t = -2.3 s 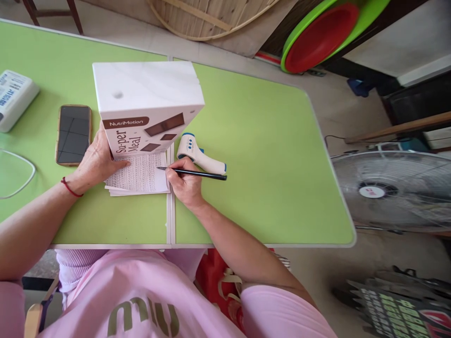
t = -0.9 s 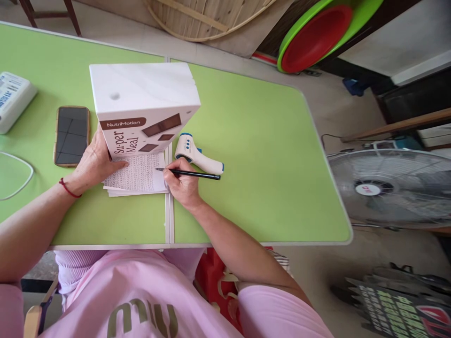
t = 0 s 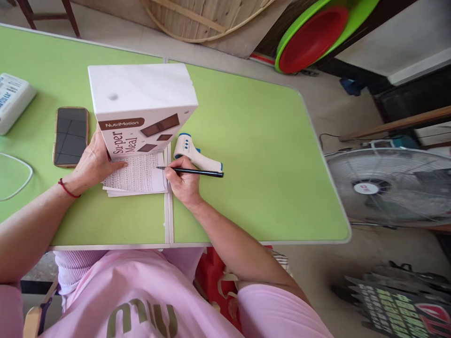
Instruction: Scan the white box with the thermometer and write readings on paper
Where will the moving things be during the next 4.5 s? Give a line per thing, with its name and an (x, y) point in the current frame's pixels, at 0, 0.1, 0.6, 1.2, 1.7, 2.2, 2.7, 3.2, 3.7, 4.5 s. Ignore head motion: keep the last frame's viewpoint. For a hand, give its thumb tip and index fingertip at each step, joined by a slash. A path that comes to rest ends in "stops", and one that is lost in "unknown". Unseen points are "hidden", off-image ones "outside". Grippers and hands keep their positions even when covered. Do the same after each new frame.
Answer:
black pen: (191, 171) (191, 171) (190, 171) (192, 170) (194, 170) (191, 170) (191, 170) (196, 170) (197, 149) (144, 186)
left hand: (121, 163)/(120, 136) (121, 163)/(120, 136) (121, 163)/(120, 136) (121, 163)/(119, 135) (121, 163)/(120, 137) (121, 163)/(119, 136) (120, 163)/(119, 136) (120, 162)/(118, 137) (121, 160)/(121, 140) (123, 154)/(122, 139)
right hand: (165, 168)/(170, 171) (165, 168)/(169, 171) (165, 169)/(169, 172) (166, 167)/(171, 171) (167, 165)/(173, 171) (167, 167)/(170, 171) (166, 167)/(170, 170) (168, 165)/(173, 169) (177, 169)/(172, 157) (150, 190)/(148, 185)

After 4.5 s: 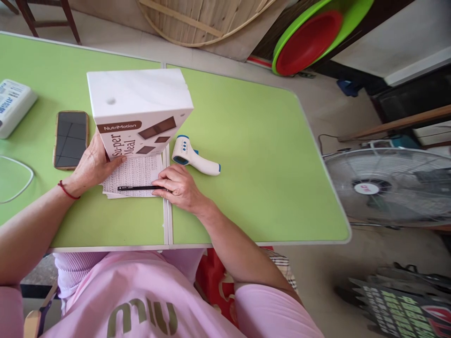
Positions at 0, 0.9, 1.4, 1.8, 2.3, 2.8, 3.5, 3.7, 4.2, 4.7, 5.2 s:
white Super Meal box: (139, 114) (123, 115) (133, 116) (129, 115) (132, 113) (137, 117) (145, 115) (141, 122) (140, 120) (144, 121) (144, 119)
white and blue infrared thermometer: (193, 158) (186, 152) (183, 154) (177, 156) (180, 165) (168, 166) (158, 169) (161, 172) stops
left hand: (122, 157)/(121, 142) (116, 155)/(113, 139) (117, 155)/(113, 138) (119, 154)/(114, 138) (127, 149)/(111, 132) (128, 149)/(121, 136) (131, 150)/(120, 135) (131, 152)/(120, 140) (131, 154)/(124, 142) (133, 157)/(124, 139) (134, 157)/(125, 138)
right hand: (149, 192)/(148, 187) (179, 165)/(182, 141) (182, 164)/(181, 149) (173, 170)/(176, 155) (171, 180)/(168, 177) (160, 181)/(161, 181) (149, 187)/(154, 182) (151, 188)/(153, 183) (149, 187)/(150, 186) (154, 185)/(150, 186) (153, 184)/(151, 187)

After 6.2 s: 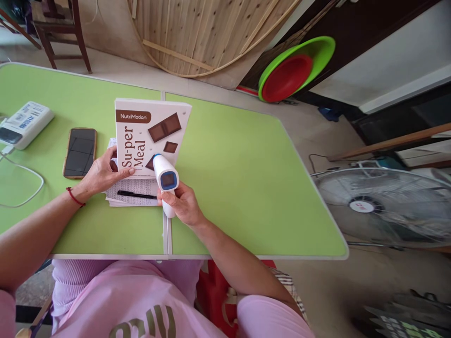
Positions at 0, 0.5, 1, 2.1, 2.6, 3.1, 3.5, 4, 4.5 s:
white Super Meal box: (149, 137) (149, 136) (144, 127) (148, 128) (155, 130) stops
black pen: (142, 195) (142, 195) (142, 195) (146, 187) (185, 190) (179, 187) stops
white and blue infrared thermometer: (166, 180) (164, 183) (176, 173) (181, 173) stops
left hand: (138, 169)/(123, 157) (137, 167)/(125, 153) (128, 164)/(115, 139) (129, 166)/(123, 140) (132, 173)/(129, 150) (132, 182)/(129, 145) stops
right hand: (158, 193)/(161, 193) (158, 194)/(159, 184) (174, 180)/(176, 165) (163, 194)/(165, 198) (162, 186)/(167, 187) stops

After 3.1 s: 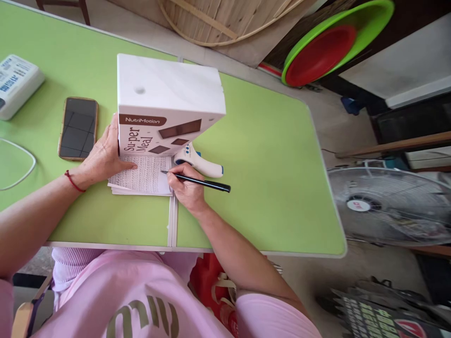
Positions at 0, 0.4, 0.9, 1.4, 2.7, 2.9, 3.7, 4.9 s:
black pen: (197, 180) (196, 181) (198, 181) (199, 181) (203, 182) (204, 181) (203, 181) (201, 194)
left hand: (134, 167)/(132, 124) (136, 167)/(134, 125) (135, 167)/(133, 126) (138, 167)/(133, 126) (139, 168)/(135, 126) (139, 167)/(135, 126) (139, 167)/(135, 126) (137, 156)/(135, 130)
right hand: (167, 173)/(169, 177) (169, 174)/(169, 179) (170, 173)/(170, 177) (169, 173)/(171, 178) (173, 171)/(176, 177) (174, 172)/(176, 177) (175, 172)/(175, 177) (178, 175)/(174, 174)

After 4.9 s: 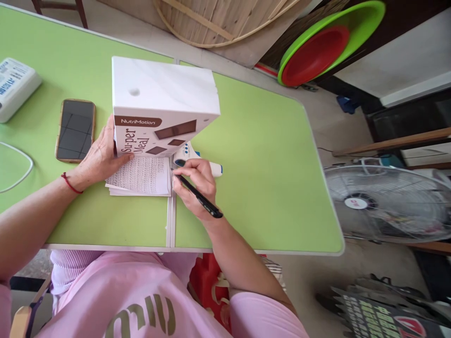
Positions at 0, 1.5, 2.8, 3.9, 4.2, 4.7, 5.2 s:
black pen: (198, 194) (145, 208) stops
white and blue infrared thermometer: (194, 158) (228, 153) (171, 170) stops
left hand: (135, 157)/(132, 132) (136, 144)/(130, 128) (143, 154)/(135, 129) stops
right hand: (176, 176)/(171, 174) (201, 168)/(205, 154) (160, 186)/(160, 186) (161, 187)/(159, 185) (159, 188)/(158, 184) (159, 188)/(160, 181) (160, 191)/(163, 184)

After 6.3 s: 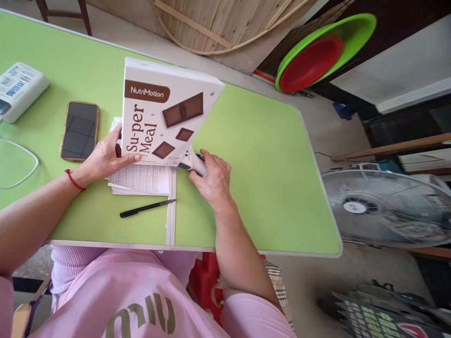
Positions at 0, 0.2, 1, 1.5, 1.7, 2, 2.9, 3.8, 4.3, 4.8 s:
black pen: (147, 207) (147, 207) (152, 205) (213, 184) (200, 183) (199, 179) stops
left hand: (145, 161)/(137, 132) (144, 160)/(135, 130) (133, 154)/(133, 136) (131, 167)/(131, 132) stops
right hand: (191, 171)/(193, 152) (194, 170)/(193, 153) (164, 204)/(161, 203) (181, 179)/(185, 180) (173, 175)/(174, 175) (170, 175)/(175, 177) stops

